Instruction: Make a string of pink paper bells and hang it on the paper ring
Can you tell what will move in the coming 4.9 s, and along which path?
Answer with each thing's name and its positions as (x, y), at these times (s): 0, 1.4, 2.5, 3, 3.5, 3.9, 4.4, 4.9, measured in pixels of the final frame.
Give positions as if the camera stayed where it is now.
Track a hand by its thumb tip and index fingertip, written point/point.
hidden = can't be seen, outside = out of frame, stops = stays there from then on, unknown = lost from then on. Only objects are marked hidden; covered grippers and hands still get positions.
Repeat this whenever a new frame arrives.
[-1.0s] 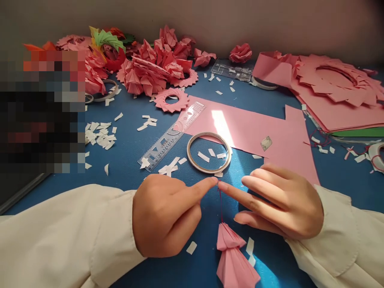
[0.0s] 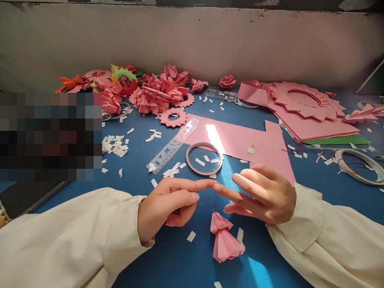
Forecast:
pink paper bells on red string: (225, 238) (227, 249) (224, 244) (223, 244) (222, 243) (220, 238) (218, 233) (218, 233)
thin roll of double-sided tape: (204, 158) (204, 158) (204, 158) (204, 158) (204, 158) (205, 159) (196, 159) (203, 159)
left hand: (198, 195)/(221, 184) (218, 249)/(251, 234) (200, 194)/(230, 191) (203, 192)/(231, 190) (201, 186)/(217, 179) (195, 172)/(202, 165) (195, 169)/(198, 172) (206, 175)/(208, 182)
right hand: (228, 207)/(213, 186) (220, 202)/(199, 220) (238, 206)/(230, 191) (227, 188)/(222, 188) (227, 189)/(224, 191) (223, 186)/(213, 182) (228, 178)/(224, 176) (222, 162)/(212, 154)

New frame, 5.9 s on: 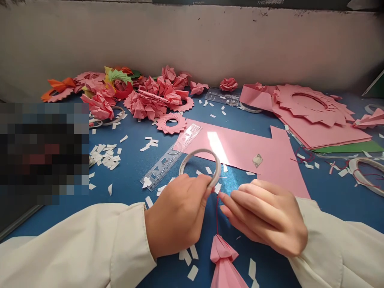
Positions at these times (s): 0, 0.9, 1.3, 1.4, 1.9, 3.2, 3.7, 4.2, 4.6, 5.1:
thin roll of double-sided tape: (200, 170) (206, 177) (200, 170) (200, 170) (198, 169) (200, 177) (209, 192) (214, 199) (214, 200) (216, 207)
left hand: (206, 192)/(216, 196) (212, 199)/(216, 209) (208, 193)/(214, 195) (209, 194)/(215, 196) (210, 196)/(219, 194) (213, 198)/(217, 196) (221, 215)/(229, 220) (224, 225)/(223, 249) (224, 227)/(236, 232) (226, 242)/(232, 245)
right hand: (228, 204)/(220, 197) (230, 207)/(224, 172) (236, 216)/(219, 193) (240, 213)/(224, 191) (246, 213)/(227, 187) (230, 202)/(224, 196) (237, 212)/(230, 220) (242, 217)/(234, 232) (242, 227)/(236, 235) outside/(249, 258)

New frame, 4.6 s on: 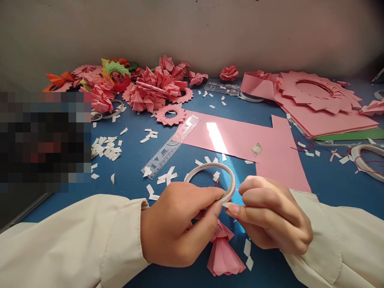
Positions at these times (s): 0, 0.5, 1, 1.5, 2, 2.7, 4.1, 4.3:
thin roll of double-sided tape: (209, 184) (211, 190) (210, 188) (204, 179) (207, 186) (195, 169) (195, 173) (197, 172)
short white strip of tape: hidden hidden hidden hidden (232, 212) (219, 176) hidden (229, 185)
left hand: (218, 208)/(229, 212) (220, 221)/(226, 225) (217, 217)/(226, 212) (210, 204)/(224, 192) (220, 212)/(223, 213) (210, 188)/(216, 179) (209, 191)/(214, 190) (210, 188)/(213, 186)
right hand: (236, 209)/(230, 215) (254, 261)/(242, 234) (246, 240)/(234, 222) (237, 198)/(223, 203) unknown

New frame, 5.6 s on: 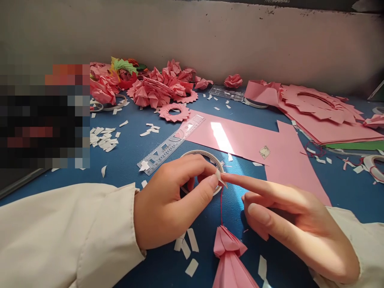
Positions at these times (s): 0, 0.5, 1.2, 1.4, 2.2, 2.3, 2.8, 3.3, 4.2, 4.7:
short white strip of tape: (220, 178) (220, 180) (224, 188) (227, 188) (230, 195) (230, 199) (230, 200) (232, 200) (229, 204) (229, 205)
left hand: (215, 177)/(220, 195) (211, 179)/(219, 198) (216, 193)/(229, 207) (217, 189)/(236, 202) (221, 193)/(219, 207) (221, 195)/(218, 210) (219, 195)/(217, 210) (226, 204)/(226, 212) (222, 205)/(225, 211) (220, 202)/(224, 209)
right hand: (246, 204)/(215, 176) (249, 207)/(220, 179) (252, 215)/(228, 185) (256, 214)/(230, 188) (237, 194)/(229, 198) (233, 195)/(225, 202) (233, 197)/(235, 210) (235, 202)/(232, 210) (231, 208)/(227, 211) (231, 207)/(228, 211)

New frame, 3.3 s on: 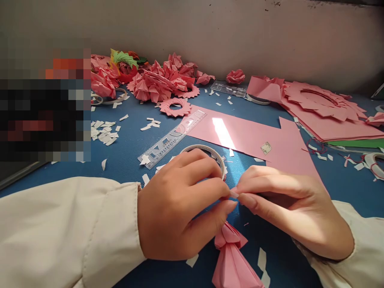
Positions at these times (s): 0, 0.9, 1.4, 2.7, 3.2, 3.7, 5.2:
short white strip of tape: (233, 194) (230, 197) (230, 199) (220, 185) (230, 185) stops
left hand: (227, 197)/(228, 205) (223, 198)/(225, 205) (222, 195)/(225, 203) (208, 182)/(205, 204) (191, 177)/(225, 164) (214, 192)/(229, 200) (221, 211)/(226, 206)
right hand: (237, 195)/(233, 203) (232, 201)/(228, 204) (232, 201)/(229, 204) (254, 173)/(233, 187) (258, 191)/(236, 203) (251, 189)/(235, 206) (243, 236)/(232, 196)

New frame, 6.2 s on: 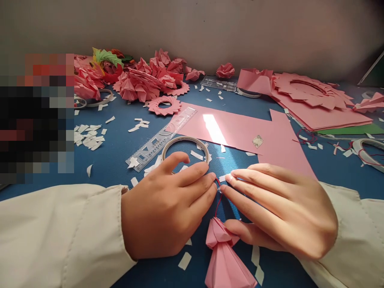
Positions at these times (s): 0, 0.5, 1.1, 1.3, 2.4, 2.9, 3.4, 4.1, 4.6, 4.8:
pink paper bells on red string: (226, 255) (223, 243) (224, 245) (227, 256) (231, 265) (231, 266) (231, 266) (225, 262) stops
left hand: (207, 202)/(220, 190) (202, 191)/(213, 177) (213, 219)/(219, 210) (214, 235)/(220, 236) (215, 246)/(217, 223) (213, 221)/(207, 227) (207, 216)/(208, 194) (205, 219)/(207, 197) (211, 232)/(217, 196) (213, 232)/(217, 195)
right hand: (226, 225)/(223, 194) (230, 193)/(224, 177) (241, 230)/(229, 207) (241, 242)/(224, 225) (258, 276)/(224, 221) (250, 265)/(221, 218) (234, 222)/(219, 191) (235, 237)/(219, 190) (230, 191)/(230, 200) (224, 197)/(230, 204)

